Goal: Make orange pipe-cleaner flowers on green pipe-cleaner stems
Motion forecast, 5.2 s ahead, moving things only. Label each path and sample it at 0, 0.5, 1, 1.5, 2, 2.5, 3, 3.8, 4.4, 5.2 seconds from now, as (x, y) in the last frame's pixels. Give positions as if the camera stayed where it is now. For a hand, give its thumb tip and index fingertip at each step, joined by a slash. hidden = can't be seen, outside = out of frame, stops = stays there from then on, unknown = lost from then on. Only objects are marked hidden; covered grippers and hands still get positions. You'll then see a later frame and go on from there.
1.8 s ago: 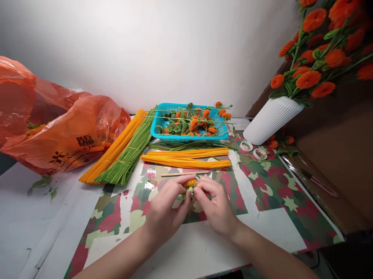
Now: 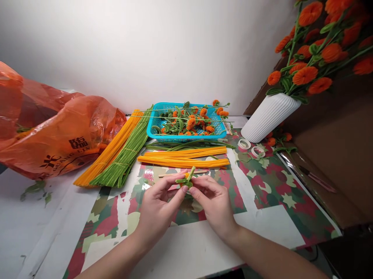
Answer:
small orange pipe-cleaner flower with green stem: (188, 180) (187, 183) (188, 182) (186, 184) (188, 183) (186, 184) (187, 185) (191, 189) (186, 190) (184, 200)
left hand: (186, 188)/(186, 178) (185, 188)/(189, 179) (180, 190)/(188, 184) (180, 188)/(183, 189) (179, 188)/(188, 189) (183, 185)/(183, 191) (184, 189)/(183, 194) (194, 193)/(193, 187) (194, 191)/(197, 187) (190, 192)/(191, 194)
right hand: (189, 188)/(188, 182) (188, 190)/(186, 184) (194, 187)/(192, 193) (194, 188)/(189, 192) (195, 186)/(195, 198) (193, 188)/(192, 198) (192, 184)/(198, 195) (195, 190)/(197, 194) (198, 193)/(185, 188) (195, 193)/(184, 190)

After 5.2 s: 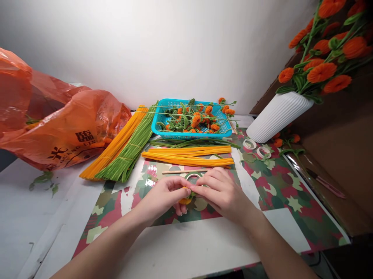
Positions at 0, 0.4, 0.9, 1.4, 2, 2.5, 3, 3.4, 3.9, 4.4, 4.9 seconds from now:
small orange pipe-cleaner flower with green stem: (187, 198) (185, 190) (194, 194) (183, 190) (194, 193) (188, 197) (194, 192) (186, 195) (195, 195) (188, 202) (186, 198)
left hand: (194, 190)/(194, 192) (192, 191)/(192, 189) (190, 194)/(197, 195) (190, 189)/(190, 194) (186, 191)/(192, 195) (193, 195)/(190, 198) (188, 191)/(193, 196) (192, 194)/(190, 199) (187, 194)/(192, 199) (195, 197)/(190, 202) (188, 196)/(190, 204)
right hand: (199, 191)/(188, 187) (198, 189)/(195, 196) (195, 188)/(202, 199) (200, 190)/(192, 184) (197, 192)/(203, 197) (195, 196)/(194, 197) (198, 189)/(203, 197) (200, 194)/(192, 189) (199, 194)/(206, 201) (199, 191)/(197, 194) (198, 193)/(208, 203)

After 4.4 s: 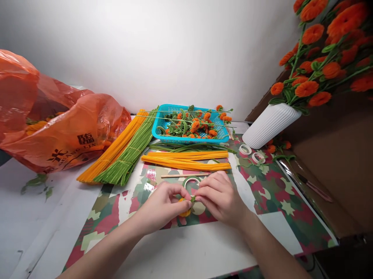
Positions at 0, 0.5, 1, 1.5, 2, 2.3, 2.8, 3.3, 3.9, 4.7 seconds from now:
small orange pipe-cleaner flower with green stem: (188, 206) (185, 202) (185, 201) (192, 187) (195, 188) (195, 190) (192, 187) (191, 194) (194, 193) (192, 199)
left hand: (194, 201)/(190, 205) (187, 200)/(189, 208) (188, 198)/(190, 204) (192, 188)/(193, 178) (191, 191)/(192, 179) (189, 191)/(190, 179) (193, 192)/(189, 185) (193, 191)/(191, 178) (196, 192)/(200, 185) (194, 189)/(191, 193)
right hand: (199, 195)/(196, 198) (197, 197)/(207, 207) (197, 192)/(208, 202) (194, 197)/(201, 189) (198, 194)/(198, 190) (201, 194)/(198, 191) (198, 196)/(197, 190) (197, 193)/(190, 185) (196, 195)/(195, 190) (197, 197)/(198, 202)

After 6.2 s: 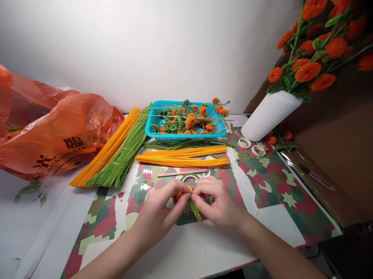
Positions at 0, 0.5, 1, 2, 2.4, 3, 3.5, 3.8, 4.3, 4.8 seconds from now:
small orange pipe-cleaner flower with green stem: (188, 198) (189, 196) (188, 195) (189, 202) (190, 189) stops
left hand: (185, 194)/(188, 201) (188, 192)/(187, 196) (189, 189)/(186, 193) (192, 190)/(187, 195) (187, 185)/(190, 181) (189, 189)/(185, 191) (186, 189)/(183, 195) (186, 189)/(184, 194) (185, 183)/(185, 178) (190, 189)/(191, 186)
right hand: (194, 197)/(199, 207) (194, 194)/(201, 208) (193, 195)/(198, 205) (191, 201)/(195, 203) (192, 193)/(199, 193) (192, 189)/(193, 195) (193, 190)/(195, 192) (194, 191)/(194, 196) (188, 195)/(194, 191) (195, 187)/(192, 190)

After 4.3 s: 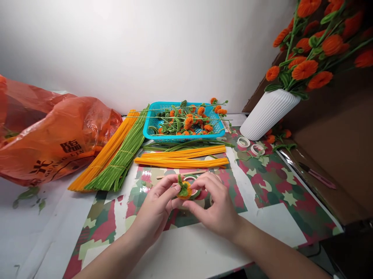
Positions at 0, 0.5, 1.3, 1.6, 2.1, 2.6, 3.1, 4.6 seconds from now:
small orange pipe-cleaner flower with green stem: (184, 189) (187, 190) (187, 189) (187, 187) (187, 191) (188, 194) (189, 195) (189, 191)
left hand: (184, 185)/(184, 179) (189, 191)/(190, 188) (187, 190)/(187, 184) (184, 190)/(183, 193) (188, 193)/(190, 185) (189, 198)/(190, 188) (189, 199)/(190, 190) (183, 194)/(185, 195)
right hand: (187, 196)/(193, 193) (194, 189)/(192, 192) (192, 193)/(192, 192) (192, 192)/(191, 192) (194, 190)/(193, 193) (195, 191)/(194, 195) stops

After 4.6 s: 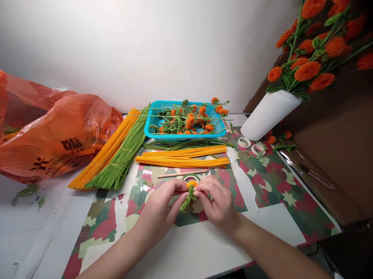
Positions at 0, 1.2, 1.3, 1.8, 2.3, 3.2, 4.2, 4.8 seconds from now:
small orange pipe-cleaner flower with green stem: (191, 191) (192, 191) (192, 190) (190, 192) (190, 188) (167, 172) (184, 192) (186, 193)
roll of green floral tape: (191, 181) (191, 181) (191, 181) (191, 181) (191, 181) (199, 194) (206, 191) (204, 193)
left hand: (184, 193)/(187, 194) (190, 191)/(191, 190) (191, 191)/(192, 190) (192, 189)/(189, 193) (186, 190)/(187, 193) (170, 169)/(168, 172) (182, 191)/(187, 191) (185, 197)/(183, 198)
right hand: (199, 191)/(195, 196) (196, 185)/(195, 195) (195, 186)/(194, 196) (194, 187)/(193, 195) (192, 194)/(188, 198) (190, 199)/(186, 194) (195, 194)/(192, 197) (191, 192)/(189, 195)

